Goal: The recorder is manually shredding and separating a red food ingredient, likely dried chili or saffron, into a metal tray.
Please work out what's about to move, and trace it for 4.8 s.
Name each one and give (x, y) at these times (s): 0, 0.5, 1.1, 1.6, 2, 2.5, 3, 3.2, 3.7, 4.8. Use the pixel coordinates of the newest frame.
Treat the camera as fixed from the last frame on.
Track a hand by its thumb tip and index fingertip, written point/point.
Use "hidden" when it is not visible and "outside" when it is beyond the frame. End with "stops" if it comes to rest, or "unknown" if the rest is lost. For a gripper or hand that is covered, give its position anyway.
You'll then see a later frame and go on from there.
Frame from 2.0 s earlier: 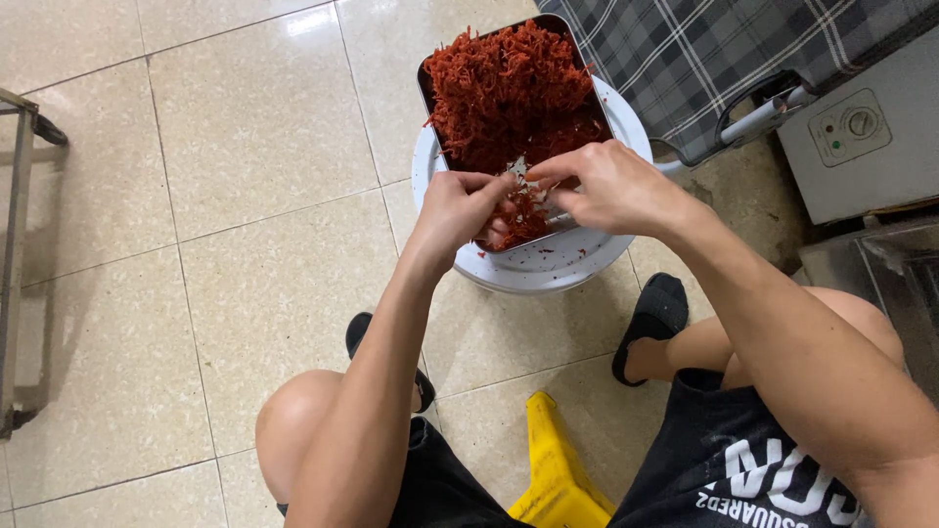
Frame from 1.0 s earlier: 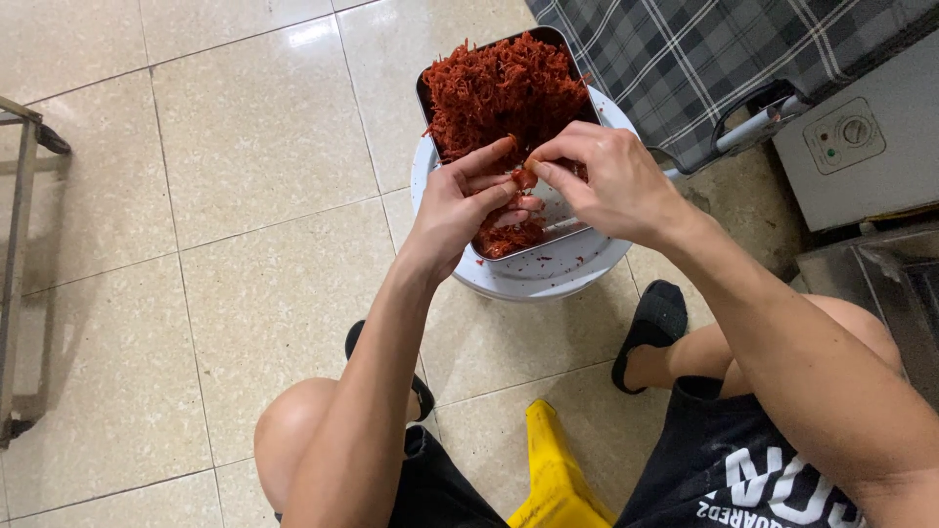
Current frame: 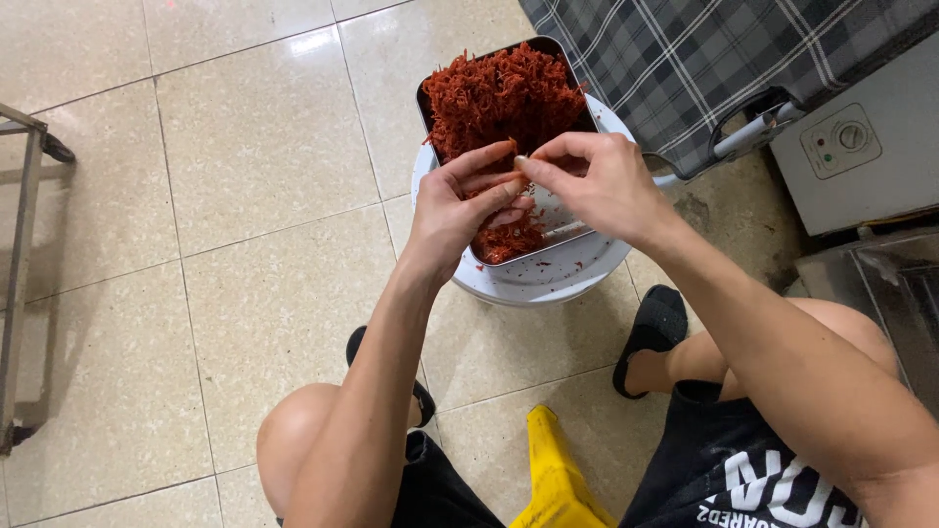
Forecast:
left hand: (512, 181)/(510, 144) (507, 174)/(516, 159) (502, 170)/(516, 166) (509, 172)/(516, 161) (513, 173)/(515, 174) (497, 171)/(497, 168) (511, 174)/(518, 174) (519, 178)/(524, 177) (515, 172)/(519, 170) (508, 173)/(510, 175)
right hand: (526, 163)/(533, 157) (551, 135)/(547, 140) (533, 165)/(529, 157) (533, 171)/(529, 163) (531, 178)/(530, 173) (548, 165)/(545, 162) (536, 175)/(534, 166) (538, 181)/(537, 173) (538, 174)/(536, 166) (547, 169)/(541, 164)

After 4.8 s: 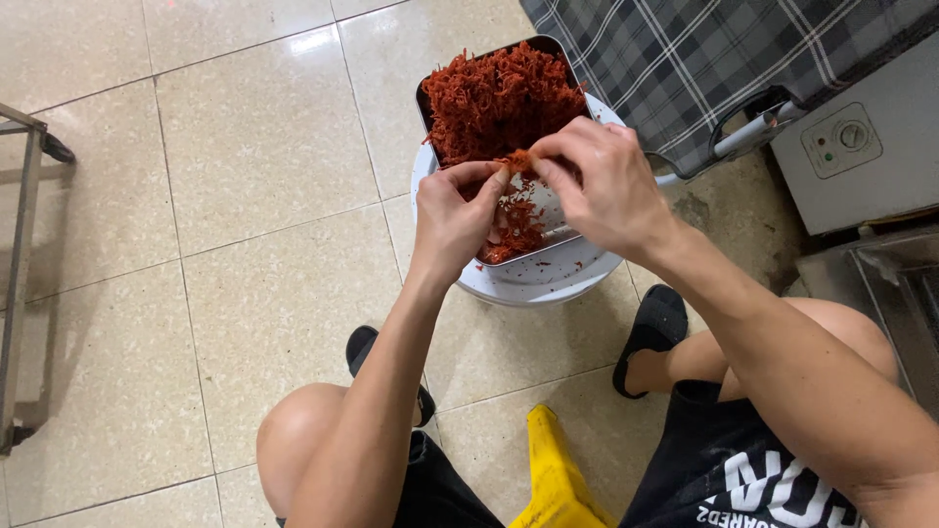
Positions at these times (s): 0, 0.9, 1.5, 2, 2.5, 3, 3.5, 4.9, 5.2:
clump of red shredded food: (514, 163) (512, 161) (517, 169) (514, 213) (478, 213) (488, 210) (493, 207) (514, 189) (517, 189)
left hand: (506, 171)/(507, 172) (497, 168)/(505, 169) (509, 176)/(516, 174) (500, 214)/(500, 209) (454, 150)/(494, 165) (476, 160)/(502, 158) (490, 186)/(511, 155) (505, 179)/(519, 181) (506, 182)/(523, 189)
right hand: (544, 165)/(539, 161) (549, 151)/(545, 150) (541, 168)/(538, 161) (541, 209)/(541, 194) (551, 218)/(524, 191) (521, 206)/(511, 187) (522, 201)/(517, 187) (547, 155)/(544, 155) (540, 172)/(535, 165)

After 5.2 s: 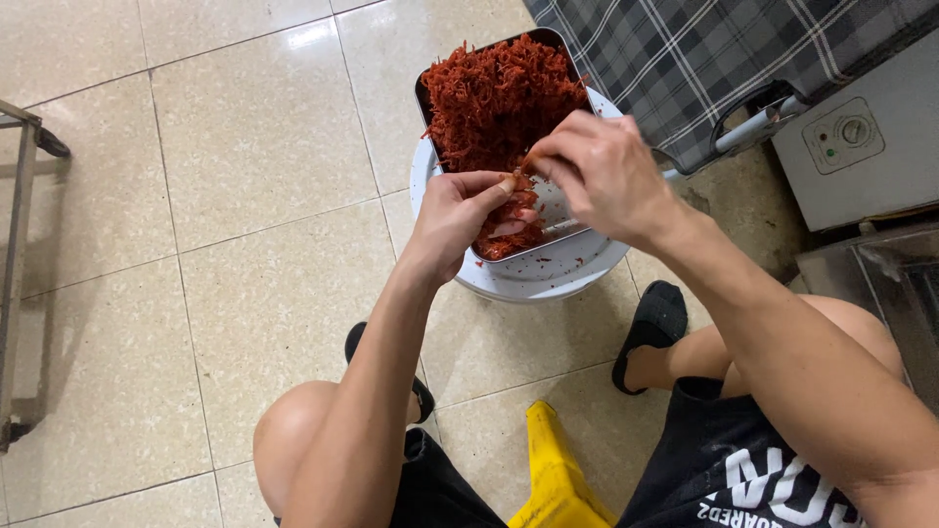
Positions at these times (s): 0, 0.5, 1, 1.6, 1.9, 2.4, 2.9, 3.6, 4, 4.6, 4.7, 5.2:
clump of red shredded food: (518, 186) (515, 203) (492, 210) (492, 205) (519, 183) (521, 176) (518, 181) (516, 176) (516, 179) (511, 185) (513, 186) (514, 178)
left hand: (507, 179)/(523, 186) (520, 211)/(503, 218) (491, 170)/(512, 173) (479, 161)/(509, 157) (510, 186)/(525, 183) (507, 179)/(516, 177) (506, 179)/(520, 173) (507, 178)/(517, 172) (510, 181)/(517, 184) (502, 187)/(515, 186) (506, 189)/(518, 190) (511, 179)/(512, 177)
right hand: (541, 168)/(536, 162) (549, 196)/(542, 186) (531, 215)/(525, 203) (523, 204)/(521, 196) (541, 176)/(537, 168) (543, 165)/(542, 160) (546, 166)/(539, 165) (541, 168)/(533, 163) (536, 183)/(531, 175) (531, 184)/(522, 177) (531, 185)/(522, 176) (535, 179)/(529, 172)

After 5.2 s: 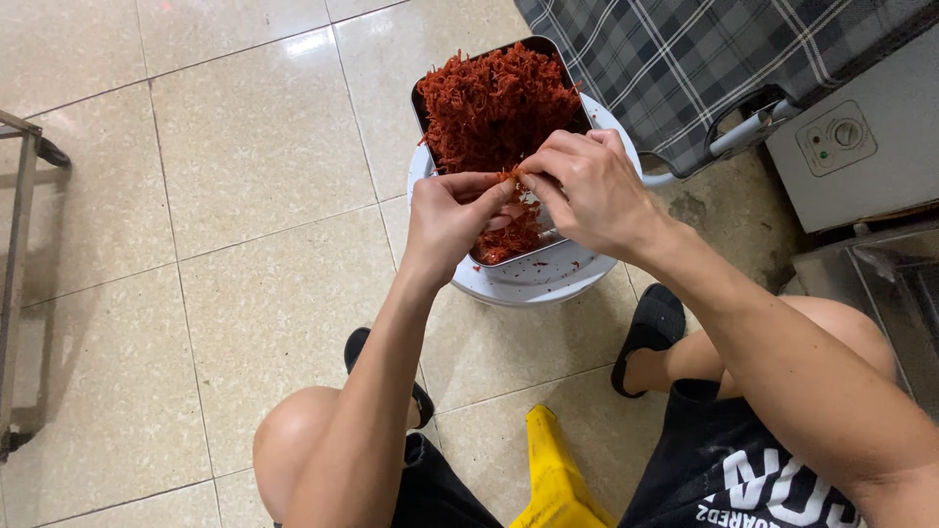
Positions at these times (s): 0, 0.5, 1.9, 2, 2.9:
clump of red shredded food: (511, 182) (507, 184) (506, 189) (507, 188) (480, 213)
left hand: (508, 183)/(509, 180) (501, 182)/(502, 180) (499, 185)/(514, 183) (506, 189)/(518, 187) (471, 157)/(508, 174)

